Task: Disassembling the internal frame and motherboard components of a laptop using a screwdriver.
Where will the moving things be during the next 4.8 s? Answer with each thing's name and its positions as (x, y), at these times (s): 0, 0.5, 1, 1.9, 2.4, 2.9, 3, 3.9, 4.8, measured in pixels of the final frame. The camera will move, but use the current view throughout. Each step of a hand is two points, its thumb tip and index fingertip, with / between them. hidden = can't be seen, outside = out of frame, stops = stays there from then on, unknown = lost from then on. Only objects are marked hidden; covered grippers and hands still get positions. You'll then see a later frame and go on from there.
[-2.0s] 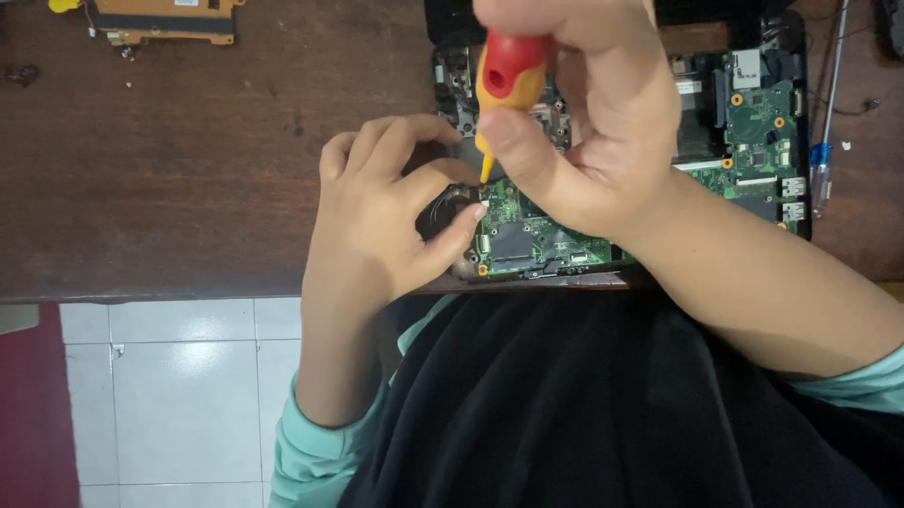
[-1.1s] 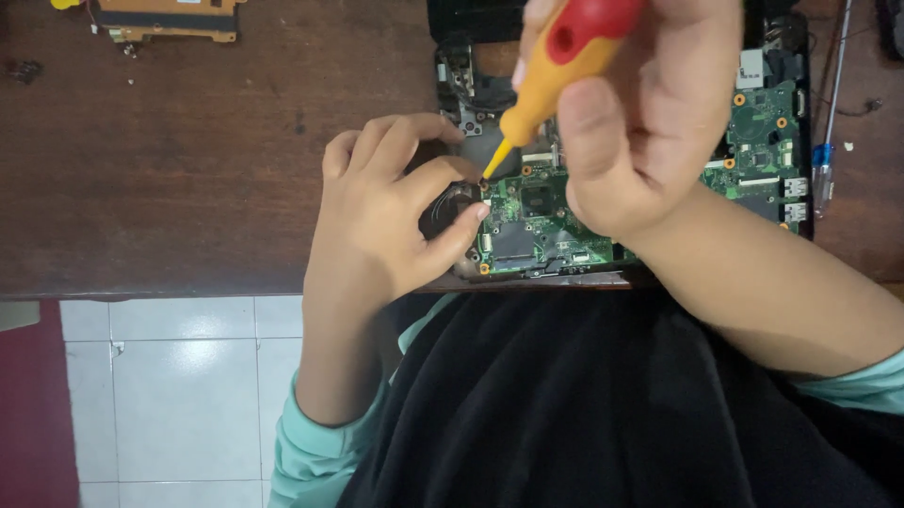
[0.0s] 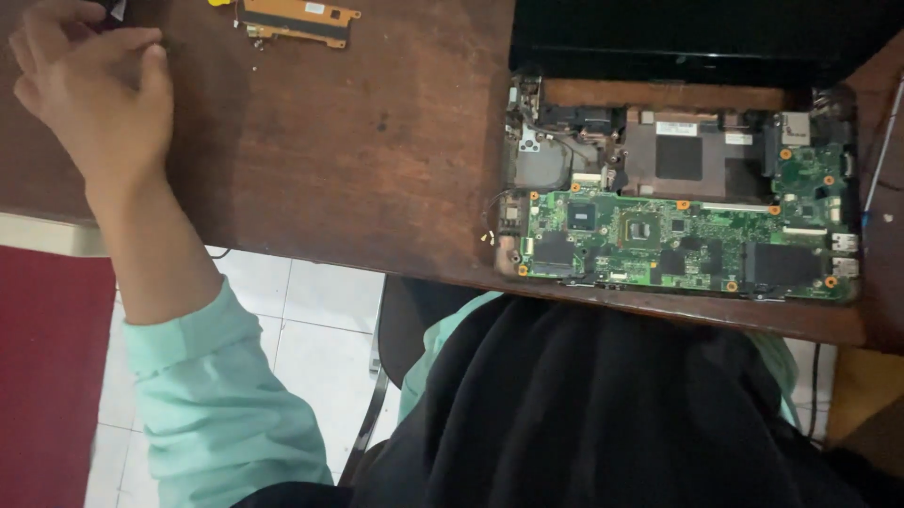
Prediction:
yellow screwdriver with red cap: hidden hidden (880, 210) (572, 259) (538, 293) (532, 273) (522, 269) (538, 275) (529, 277)
left hand: (155, 54)/(161, 36) (148, 60)/(153, 32) (490, 251)/(489, 194) (519, 320)/(507, 279) (522, 315)/(508, 275) (529, 311)/(503, 276) (533, 306)/(517, 264) (528, 310)/(503, 276) (527, 313)/(513, 271)

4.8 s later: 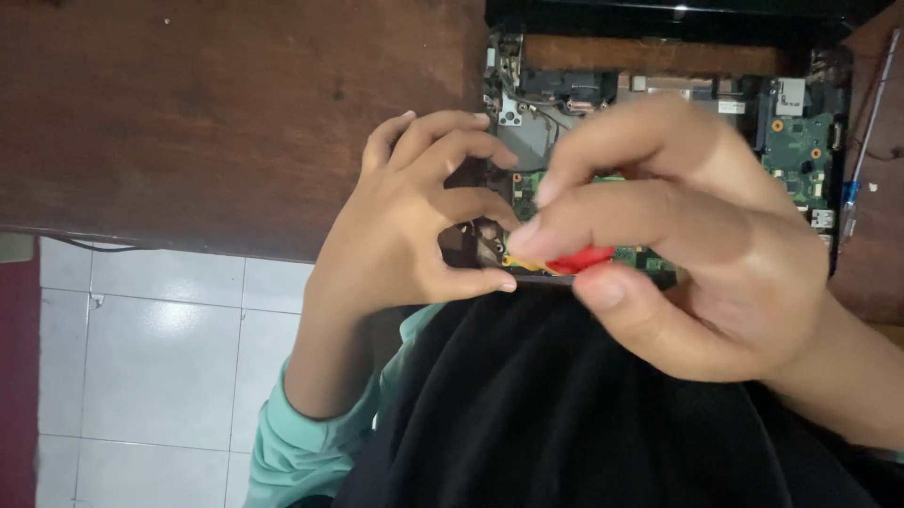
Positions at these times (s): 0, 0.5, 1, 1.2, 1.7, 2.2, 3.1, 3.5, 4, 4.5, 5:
yellow screwdriver with red cap: (554, 262) (555, 276) (557, 250) (575, 196) (591, 225) (574, 251) (578, 263) (585, 250) (559, 263) (542, 270) (569, 283)
left hand: (528, 285)/(509, 237) (529, 284)/(505, 252) (535, 276)/(492, 267) (529, 286)/(498, 259) (538, 283)/(507, 261) (542, 289)/(505, 262) (532, 306)/(499, 269) (534, 295)/(503, 263) (530, 291)/(513, 254) (528, 286)/(501, 266) (530, 294)/(503, 260)
right hand: (596, 256)/(525, 235) (583, 282)/(531, 253) (545, 276)/(549, 221) (582, 226)/(620, 130) (616, 248)/(606, 212) (561, 294)/(586, 242) (549, 280)/(623, 217) (569, 326)/(623, 237) (590, 271)/(561, 247) (558, 305)/(552, 284) (573, 367)/(558, 323)

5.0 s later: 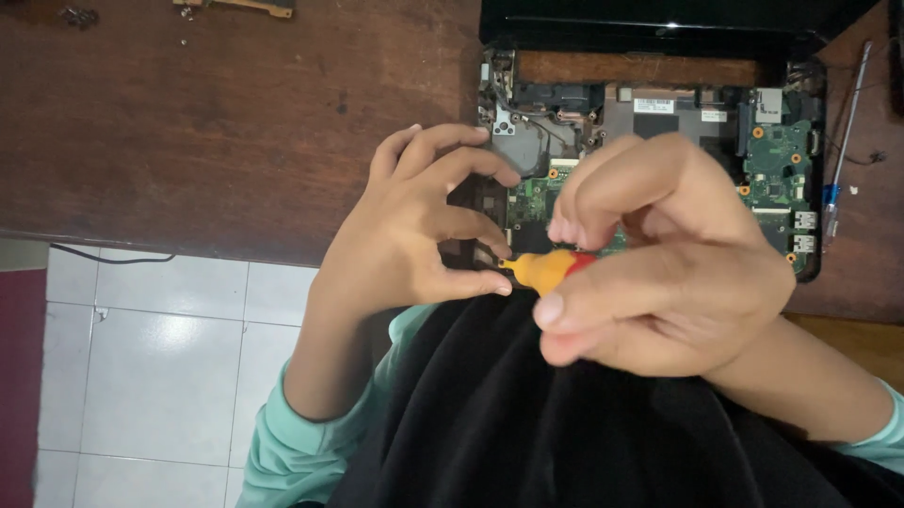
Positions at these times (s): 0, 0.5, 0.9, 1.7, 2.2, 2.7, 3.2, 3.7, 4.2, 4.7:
yellow screwdriver with red cap: (548, 270) (578, 289) (555, 276) (565, 298) (540, 259) (574, 277) (548, 233) (729, 201) (810, 222) (804, 218)
left hand: (519, 291)/(494, 260) (524, 284)/(490, 263) (529, 284)/(491, 258) (529, 286)/(496, 262) (527, 286)/(497, 258) (528, 273)/(491, 263) (527, 288)/(501, 255) (509, 270)/(500, 273) (502, 248)/(490, 265) (494, 251)/(495, 249)
right hand: (552, 348)/(539, 307) (592, 281)/(530, 275) (525, 281)/(510, 258) (513, 313)/(505, 284) (521, 334)/(533, 308) (590, 267)/(530, 268) (561, 251)/(538, 197) (795, 221)/(856, 144) (900, 255)/(864, 192) (877, 224)/(827, 233)

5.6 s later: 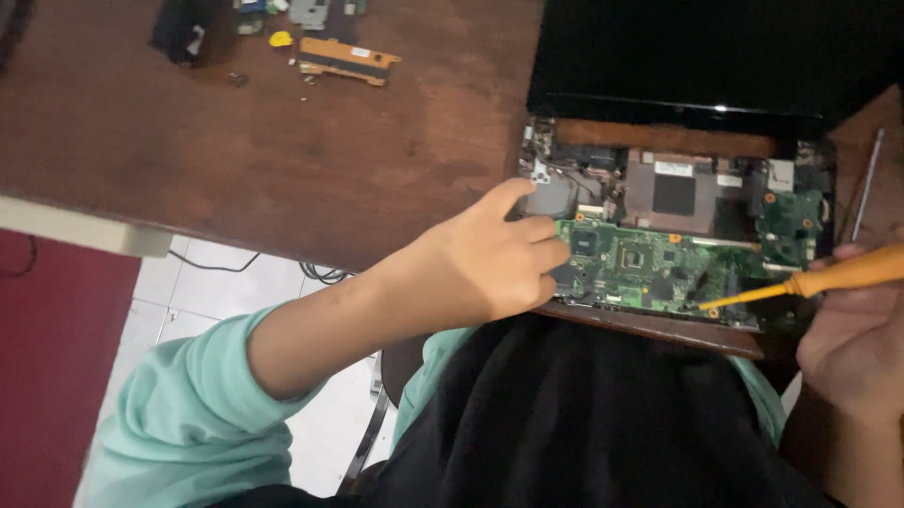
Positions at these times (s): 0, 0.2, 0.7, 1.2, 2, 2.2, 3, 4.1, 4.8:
yellow screwdriver with red cap: (836, 277) (830, 281) (828, 281) (822, 278) (818, 280) (818, 279) (795, 293) (884, 310) (873, 329)
left hand: (527, 265)/(528, 286) (540, 246)/(524, 281) (534, 239)/(514, 284) (258, 42)/(270, 27) (203, 77)/(217, 77) (204, 74)/(220, 75) (617, 302)/(622, 254) stops
right hand: outside outside/(893, 235) outside/(899, 239) outside/(895, 237) (901, 304)/(871, 253) (900, 304)/(862, 263) (849, 292)/outside (869, 315)/outside (900, 336)/(879, 294)

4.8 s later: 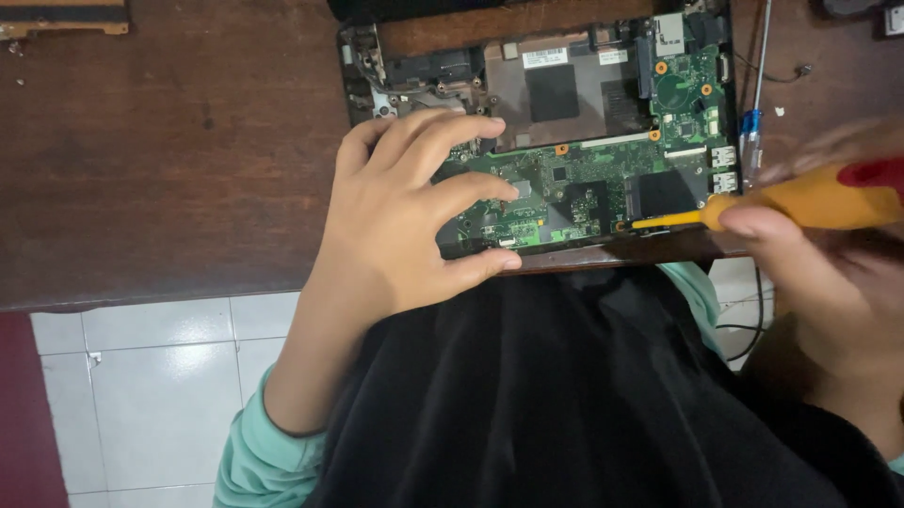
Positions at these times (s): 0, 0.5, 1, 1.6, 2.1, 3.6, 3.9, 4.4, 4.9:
yellow screwdriver with red cap: (784, 205) (749, 206) (761, 216) (770, 207) (769, 210) (771, 198) (778, 207) (776, 204) (790, 221)
left hand: (516, 257)/(506, 201) (517, 258)/(506, 203) (516, 259)/(508, 202) (518, 258)/(509, 200) (519, 255)/(509, 199) (510, 223)/(495, 145) (512, 223)/(496, 147) stops
right hand: (810, 206)/(787, 165) (732, 227)/(721, 188) (819, 249)/(799, 167) (864, 239)/(808, 152) (822, 224)/(819, 176) (856, 224)/(821, 147) (868, 248)/(846, 199) (867, 228)/(808, 166) (833, 248)/outside

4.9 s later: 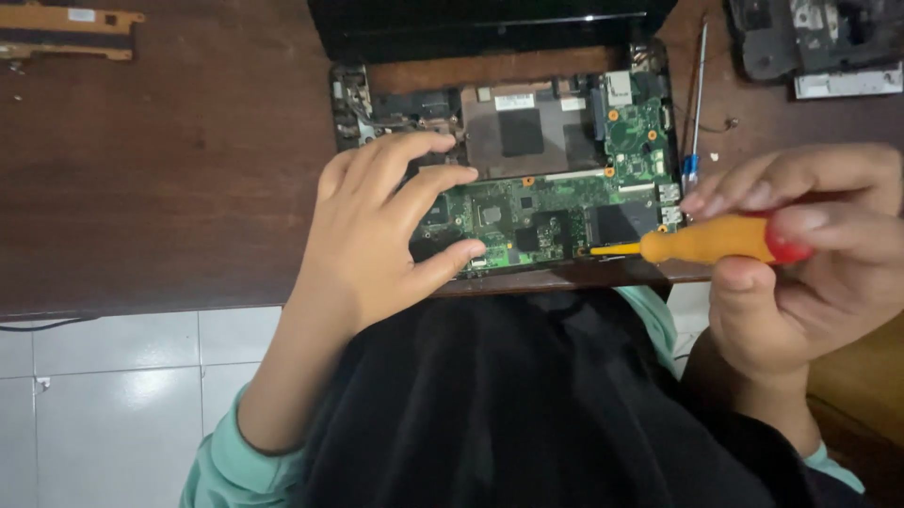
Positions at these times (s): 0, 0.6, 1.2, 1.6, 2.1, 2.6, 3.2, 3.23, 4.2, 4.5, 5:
yellow screwdriver with red cap: (706, 241) (691, 237) (697, 229) (700, 238) (701, 233) (729, 220) (675, 163) (675, 163) (666, 165) (665, 168) (682, 163)
left hand: (476, 246)/(467, 178) (475, 247)/(468, 181) (476, 247)/(469, 181) (477, 246)/(469, 180) (477, 247)/(469, 181) (478, 247)/(468, 181) (523, 252)/(500, 197) (524, 248)/(502, 200) outside outside outside
right hand: (739, 264)/(789, 220) (709, 252)/(765, 218) (730, 239)/(785, 203) (710, 264)/(778, 225) (752, 262)/(784, 222) (773, 240)/(821, 169) (744, 164)/(788, 106) (744, 164)/(788, 105) (724, 164)/(730, 129) (728, 165)/(739, 131) (747, 160)/(758, 129)

